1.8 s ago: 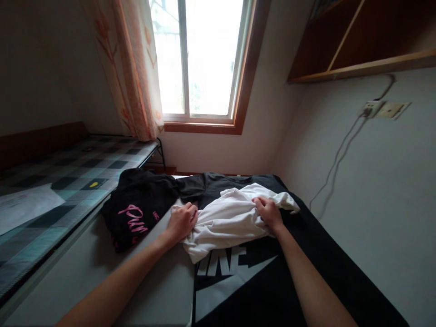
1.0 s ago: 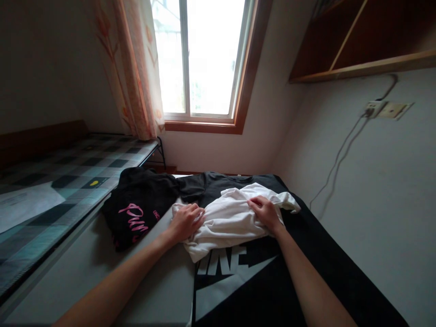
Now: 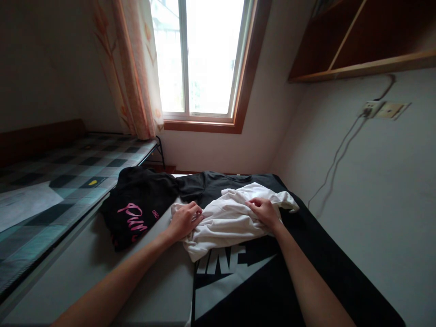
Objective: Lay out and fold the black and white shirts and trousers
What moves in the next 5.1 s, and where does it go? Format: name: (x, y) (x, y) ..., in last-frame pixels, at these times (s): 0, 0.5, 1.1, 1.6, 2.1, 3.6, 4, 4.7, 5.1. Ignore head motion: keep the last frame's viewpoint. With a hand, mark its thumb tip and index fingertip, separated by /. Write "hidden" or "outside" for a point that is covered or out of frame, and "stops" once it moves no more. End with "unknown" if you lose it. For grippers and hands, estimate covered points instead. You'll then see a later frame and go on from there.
left hand: (203, 216)/(201, 216) (199, 209)/(198, 212) (198, 207)/(192, 216) (205, 213)/(197, 215) (205, 217)/(200, 214) (204, 214)/(203, 210) (200, 211)/(199, 197) (189, 199)/(192, 198) (193, 204)/(191, 208)
right hand: (246, 201)/(247, 205) (256, 196)/(257, 198) (239, 204)/(235, 201) (241, 204)/(241, 209) (262, 192)/(260, 193) (254, 200)/(254, 207) (257, 199)/(257, 201) (257, 198)/(264, 205) (252, 198)/(254, 202)

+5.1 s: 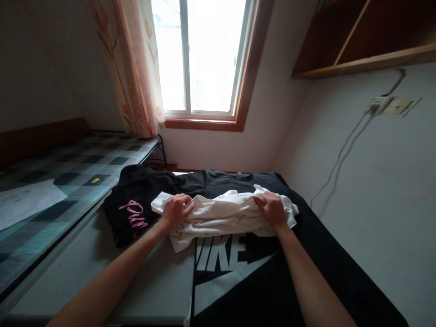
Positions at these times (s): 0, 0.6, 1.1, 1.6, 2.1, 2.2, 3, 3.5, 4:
white T-shirt: (225, 214) (226, 214) (224, 214) (226, 216) (244, 175) (248, 179) (256, 225) (249, 213) (244, 232)
left hand: (193, 202)/(191, 206) (197, 203)/(194, 208) (190, 223)/(195, 217) (196, 216)/(203, 208) (198, 174)/(199, 167) (209, 179)/(203, 168) (197, 203)/(198, 195) (196, 184)/(199, 181) (193, 218)/(193, 219)
right hand: (253, 196)/(254, 200) (261, 196)/(257, 198) (251, 200)/(258, 211) (265, 220)/(266, 218) (291, 166)/(296, 167) (304, 156)/(307, 158) (302, 230)/(291, 221) (285, 216)/(276, 217) (284, 253)/(283, 251)

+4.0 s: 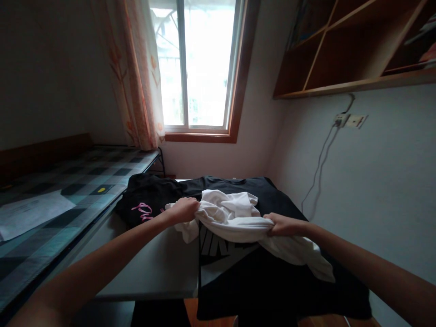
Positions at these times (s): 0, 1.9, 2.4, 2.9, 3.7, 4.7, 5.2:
white T-shirt: (238, 223) (239, 237) (240, 238) (236, 224) (232, 221) stops
left hand: (196, 214)/(196, 215) (213, 201)/(209, 197) (220, 189)/(214, 193) (212, 170)/(210, 171) (202, 179)/(196, 181) (192, 175)/(188, 174) (184, 169)/(180, 167)
right hand: (270, 236)/(270, 235) (272, 198)/(273, 196) (268, 191)/(269, 192) unknown

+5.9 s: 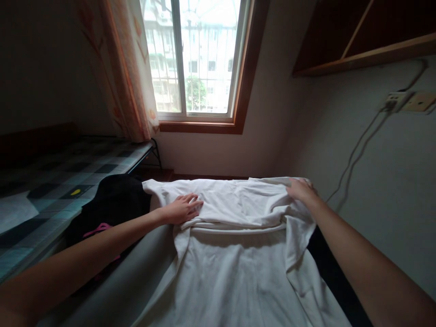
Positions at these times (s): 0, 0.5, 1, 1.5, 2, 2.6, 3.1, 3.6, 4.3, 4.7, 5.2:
white T-shirt: (235, 245) (234, 243) (234, 246) (229, 257) (230, 262) (236, 262) (274, 319) (242, 272) stops
left hand: (197, 214)/(202, 205) (197, 213)/(203, 203) (196, 212)/(203, 203) (193, 208)/(197, 201) (175, 253)/(175, 239) (160, 304)/(177, 264) outside outside (207, 239)/(209, 221) stops
right hand: (287, 188)/(289, 181) (265, 183)/(270, 178) (265, 193)/(271, 186) (280, 237)/(278, 222) (313, 313)/(319, 310) unknown

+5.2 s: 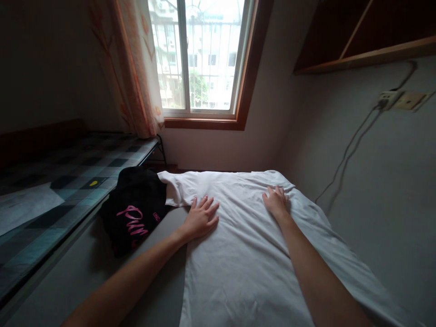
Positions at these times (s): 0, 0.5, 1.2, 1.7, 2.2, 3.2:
white T-shirt: (247, 240) (247, 240) (247, 240) (247, 240) (247, 240) (243, 256)
black garment with pink lettering: (134, 207) (134, 207) (131, 209) (115, 174) (221, 206) (252, 199)
left hand: (218, 218)/(220, 205) (198, 195)/(201, 186) (150, 186)/(140, 179) (127, 166)/(107, 158) (206, 205)/(211, 190) (181, 171)/(181, 174)
right hand: (264, 192)/(267, 188) (246, 196)/(247, 190) (246, 196)/(247, 190) (246, 196)/(247, 190) (250, 192)/(247, 190) (281, 176)/(270, 177)

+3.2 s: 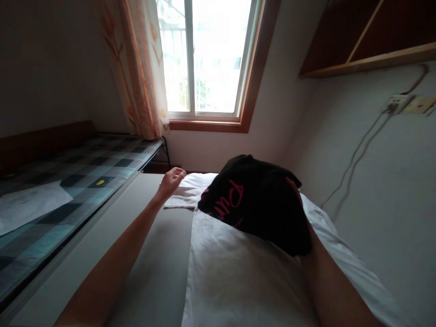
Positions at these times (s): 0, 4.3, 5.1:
white T-shirt: (245, 259) (249, 241) (244, 244)
left hand: (186, 172)/(185, 175) (179, 181)/(166, 182) (200, 195)/(195, 186)
right hand: (285, 180)/(274, 180) (263, 181)/(260, 184) (266, 183)/(264, 185)

